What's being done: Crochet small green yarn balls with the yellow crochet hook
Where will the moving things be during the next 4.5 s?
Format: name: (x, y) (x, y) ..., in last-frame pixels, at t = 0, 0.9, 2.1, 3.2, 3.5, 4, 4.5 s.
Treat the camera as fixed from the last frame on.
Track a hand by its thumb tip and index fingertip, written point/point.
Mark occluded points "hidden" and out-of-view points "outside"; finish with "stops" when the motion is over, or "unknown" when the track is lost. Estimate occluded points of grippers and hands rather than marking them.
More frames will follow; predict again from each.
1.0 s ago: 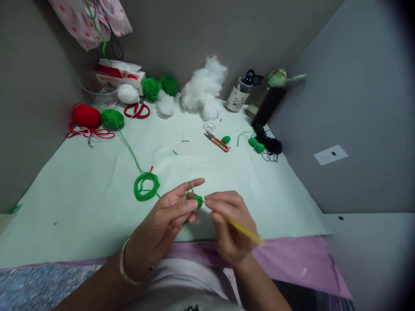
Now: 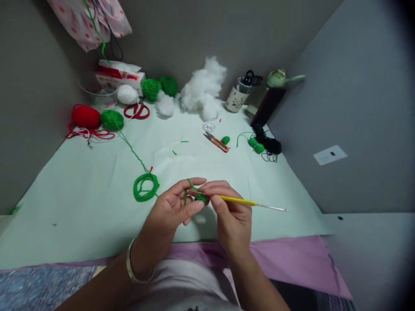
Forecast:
yellow crochet hook: (236, 200) (240, 191) (253, 198) (247, 191) (252, 203) (258, 204) (252, 200)
left hand: (204, 197)/(204, 180) (202, 199)/(204, 185) (198, 193)/(202, 190) (204, 199)/(203, 185) (201, 200)/(201, 186) stops
right hand: (217, 194)/(210, 195) (221, 189)/(213, 191) (230, 192)/(221, 193) (230, 189)/(219, 195) (226, 199)/(215, 201) (232, 198)/(221, 200) (229, 197)/(219, 201)

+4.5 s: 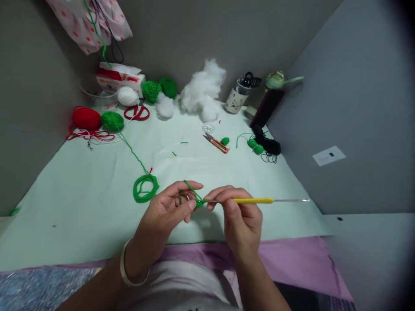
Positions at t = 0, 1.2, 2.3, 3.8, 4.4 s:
yellow crochet hook: (251, 200) (248, 199) (241, 233) (243, 192) (248, 202)
small green crochet piece: (198, 203) (196, 199) (197, 195) (195, 197) (194, 200)
left hand: (197, 199)/(201, 189) (194, 195)/(197, 185) (190, 194)/(202, 192) (196, 194)/(196, 175) (193, 194)/(194, 176)
right hand: (228, 198)/(218, 202) (227, 196)/(218, 199) (210, 211)/(199, 208) (224, 188)/(215, 192) (223, 198)/(212, 203)

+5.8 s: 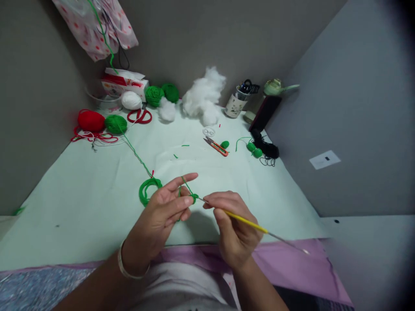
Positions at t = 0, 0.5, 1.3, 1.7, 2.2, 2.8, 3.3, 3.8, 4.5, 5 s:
yellow crochet hook: (245, 221) (240, 202) (236, 203) (241, 195) (244, 229) (249, 206) (243, 245) (240, 229) (250, 209) (242, 205)
small green crochet piece: (193, 199) (202, 203) (202, 204) (199, 201) (195, 200) (198, 203) (195, 199) (194, 196) (195, 201) (199, 203)
left hand: (200, 197)/(200, 177) (205, 201)/(208, 185) (202, 201)/(205, 183) (200, 200)/(201, 184) (193, 200)/(198, 184) (199, 200)/(199, 182) (191, 202)/(197, 188) (191, 198)/(194, 186) (197, 200)/(196, 181) (204, 200)/(202, 176)
right hand: (215, 209)/(206, 203) (219, 198)/(211, 198) (216, 199)/(208, 199) (224, 194)/(215, 198) (215, 214)/(205, 211) (225, 203)/(216, 205) (211, 220)/(199, 217) (210, 211)/(200, 209) (226, 203)/(218, 205) (220, 202)/(211, 203)

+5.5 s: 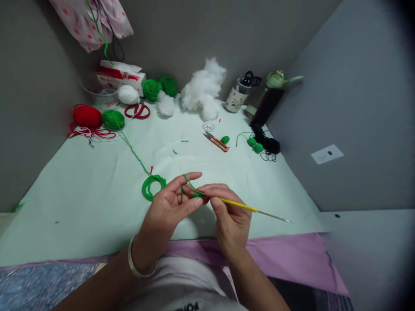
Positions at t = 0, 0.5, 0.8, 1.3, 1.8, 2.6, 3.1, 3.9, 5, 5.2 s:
yellow crochet hook: (237, 204) (237, 193) (245, 194) (234, 193) (245, 186) (215, 247) (240, 210) (243, 190) (252, 201) (254, 212)
small green crochet piece: (198, 196) (196, 189) (193, 189) (203, 196) (200, 198) (200, 197) (203, 196) (197, 200) (201, 199) (199, 198)
left hand: (205, 196)/(202, 175) (198, 186)/(195, 166) (198, 186)/(197, 170) (204, 193)/(205, 177) (202, 196)/(203, 180) (202, 195)/(200, 174) (205, 195)/(204, 176) (199, 194)/(207, 179) (201, 198)/(204, 183) (199, 199)/(203, 185)
right hand: (213, 195)/(205, 195) (214, 191)/(205, 189) (218, 192)/(209, 190) (216, 188)/(210, 189) (227, 186)/(218, 192) (204, 208)/(192, 206) (210, 200)/(203, 193) (225, 187)/(218, 191) (226, 198)/(216, 199) (222, 205)/(211, 203)

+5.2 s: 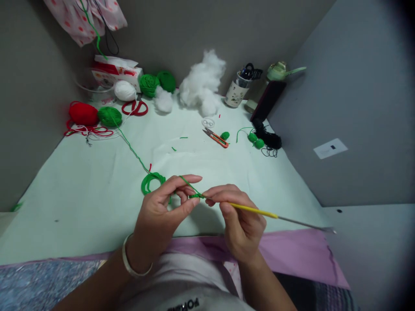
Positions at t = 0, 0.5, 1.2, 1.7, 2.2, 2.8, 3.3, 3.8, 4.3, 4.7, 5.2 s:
yellow crochet hook: (253, 210) (250, 200) (221, 227) (239, 193) (238, 185) (240, 194) (247, 186) (252, 204) (243, 207) (241, 186) (224, 239)
left hand: (197, 197)/(201, 182) (198, 190)/(201, 173) (202, 190)/(202, 174) (202, 192)/(205, 176) (197, 194)/(204, 180) (204, 195)/(204, 174) (201, 193)/(202, 177) (200, 190)/(204, 176) (199, 187)/(202, 174) (201, 192)/(205, 180) (199, 195)/(198, 176)
right hand: (220, 202)/(209, 201) (224, 195)/(215, 194) (206, 200)/(197, 195) (218, 189)/(210, 191) (226, 183)/(219, 188) (216, 191)/(212, 191) (229, 187)/(219, 193) (219, 195)/(209, 192) (216, 196)/(208, 193) (222, 185)/(214, 187) (205, 207)/(195, 201)

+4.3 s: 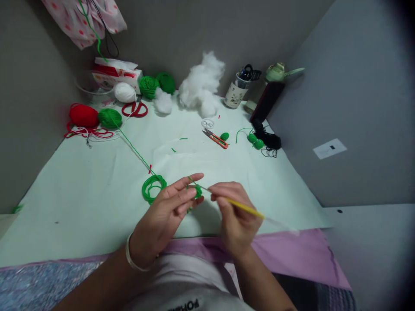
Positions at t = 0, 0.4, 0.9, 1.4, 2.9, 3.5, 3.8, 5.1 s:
yellow crochet hook: (244, 207) (241, 186) (225, 240) (243, 205) (232, 235) (249, 194) (247, 192) (240, 198)
left hand: (200, 187)/(202, 174) (202, 192)/(206, 181) (199, 196)/(198, 177) (205, 196)/(204, 177) (196, 196)/(197, 178) (199, 190)/(200, 177) (199, 191)/(201, 177) (203, 192)/(201, 171)
right hand: (216, 197)/(209, 193) (222, 185)/(214, 187) (206, 207)/(196, 202) (210, 197)/(202, 192) (204, 208)/(194, 198) (226, 188)/(216, 188) (225, 187)/(214, 189) (217, 193)/(208, 191)

